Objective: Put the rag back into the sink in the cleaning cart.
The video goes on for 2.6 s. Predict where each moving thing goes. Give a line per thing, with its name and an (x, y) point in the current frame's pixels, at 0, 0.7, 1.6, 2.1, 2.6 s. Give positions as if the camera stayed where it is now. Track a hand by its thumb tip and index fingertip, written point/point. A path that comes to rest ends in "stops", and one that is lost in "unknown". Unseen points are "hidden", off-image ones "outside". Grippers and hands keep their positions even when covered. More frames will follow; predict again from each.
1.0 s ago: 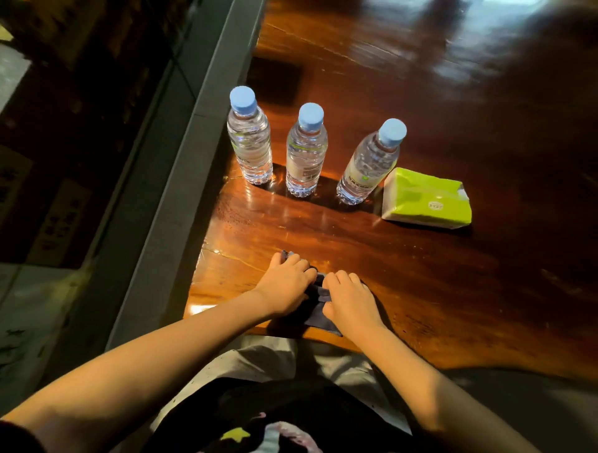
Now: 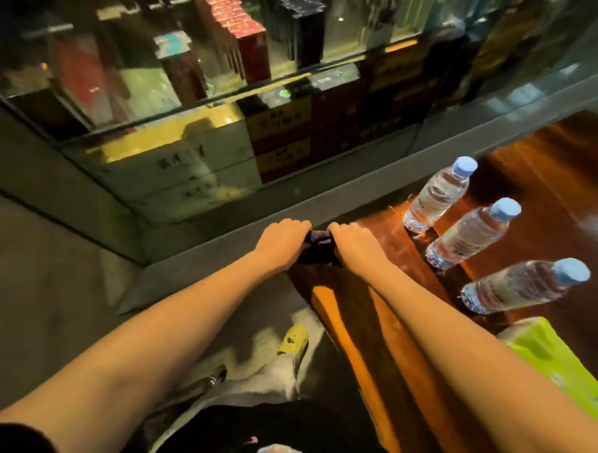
dark gray rag: (319, 247) outside outside outside outside
left hand: (308, 240)/(305, 235) outside outside outside outside
right hand: (334, 245)/(332, 232) (21, 297)/(1, 272) outside outside outside

